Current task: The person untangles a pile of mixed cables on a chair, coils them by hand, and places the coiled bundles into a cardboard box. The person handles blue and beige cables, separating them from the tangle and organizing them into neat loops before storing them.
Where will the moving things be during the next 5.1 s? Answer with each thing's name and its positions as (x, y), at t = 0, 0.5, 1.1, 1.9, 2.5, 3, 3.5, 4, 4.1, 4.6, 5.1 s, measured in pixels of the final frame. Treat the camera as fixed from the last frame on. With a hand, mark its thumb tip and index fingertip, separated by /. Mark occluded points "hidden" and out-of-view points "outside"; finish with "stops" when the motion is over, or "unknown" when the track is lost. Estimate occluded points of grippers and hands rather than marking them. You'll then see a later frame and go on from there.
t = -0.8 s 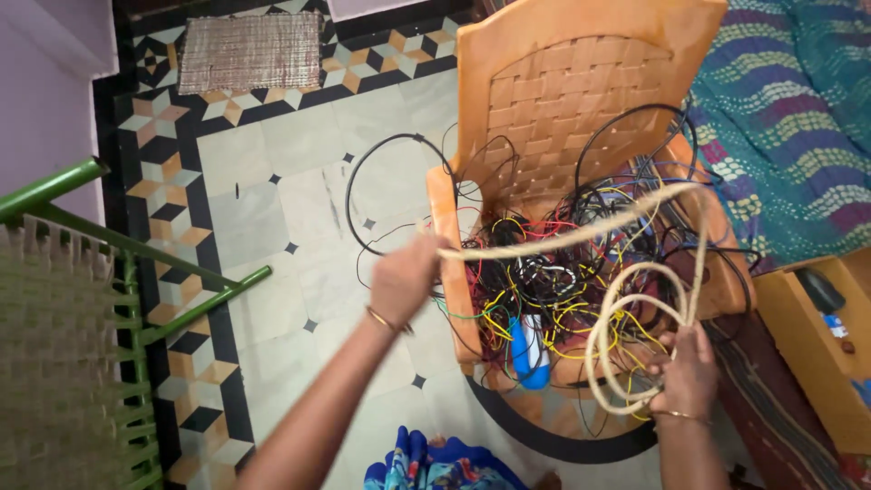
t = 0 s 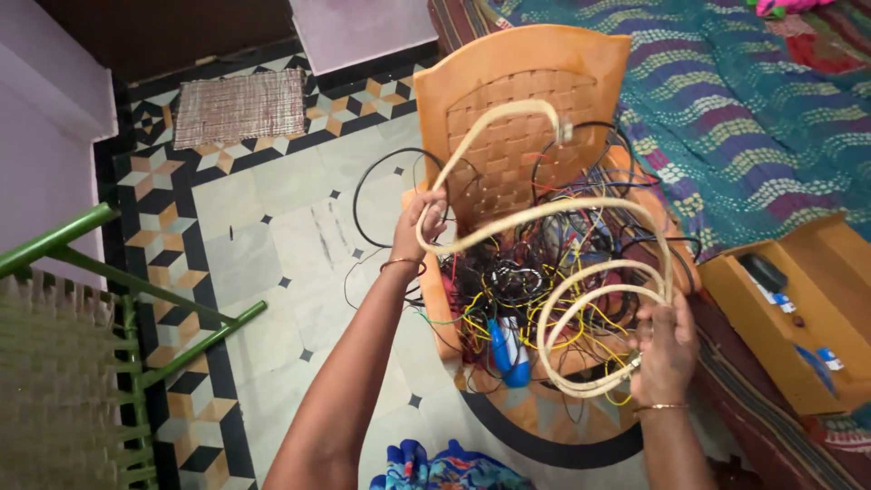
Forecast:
thick beige cable: (585, 272) (666, 298) (788, 297) (748, 254) (792, 329) outside (851, 273) (709, 272) (724, 318) (782, 278) (725, 272)
left hand: (437, 213)/(439, 201) (526, 282)/(521, 215) (700, 250)/(722, 252) (690, 262)/(693, 274) (798, 320)/(783, 236) (689, 305)/(677, 281) (751, 323)/(729, 272) (674, 252)/(645, 228) (696, 271)/(669, 236) (713, 282)/(690, 210) (661, 252)/(655, 244)
right hand: (662, 304)/(665, 284) (762, 277)/(760, 250) outside (842, 304)/(815, 277) (854, 284)/(825, 275) outside outside/(846, 309) (771, 375)/(702, 334) (817, 398)/(815, 310) (869, 255)/(851, 250) (816, 265)/(789, 269)

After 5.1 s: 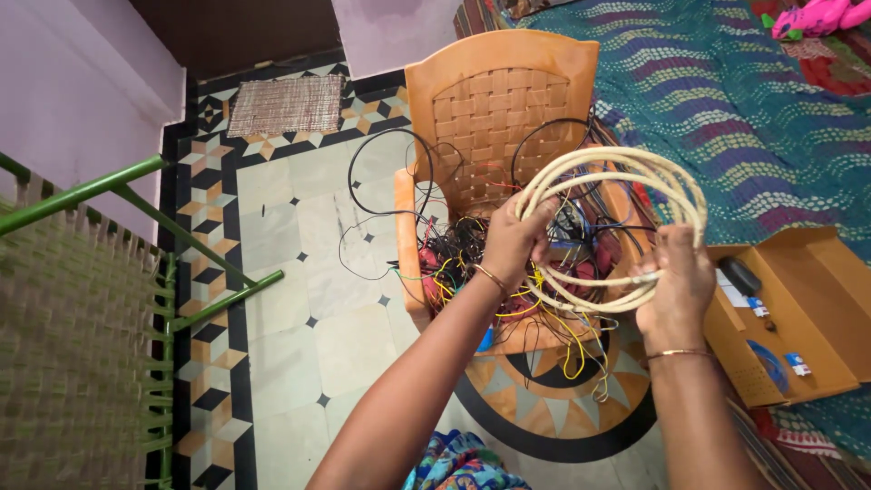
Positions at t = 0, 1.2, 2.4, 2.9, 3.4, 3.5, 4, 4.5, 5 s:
thick beige cable: (610, 229) (806, 370) (756, 331) (707, 304) (680, 323) (678, 317) (670, 314) (685, 307) (682, 302)
open cardboard box: (778, 316) (778, 316) (778, 316) (758, 311) (755, 317) (754, 317) (744, 316) (755, 313) (732, 321)
left hand: (553, 206)/(554, 203) (745, 319)/(731, 317) (696, 296)/(658, 282) (659, 344)/(628, 337) (656, 351)/(621, 342) (660, 348)/(630, 343) (644, 344)/(627, 343) (656, 334)/(620, 332) (614, 330)/(601, 328)
right hand: (683, 223)/(671, 232) outside (784, 362)/(786, 360) (726, 334)/(745, 334) (697, 345)/(710, 354) (692, 341)/(711, 345) (649, 335)/(676, 313) (679, 348)/(712, 330) (668, 349)/(688, 333)

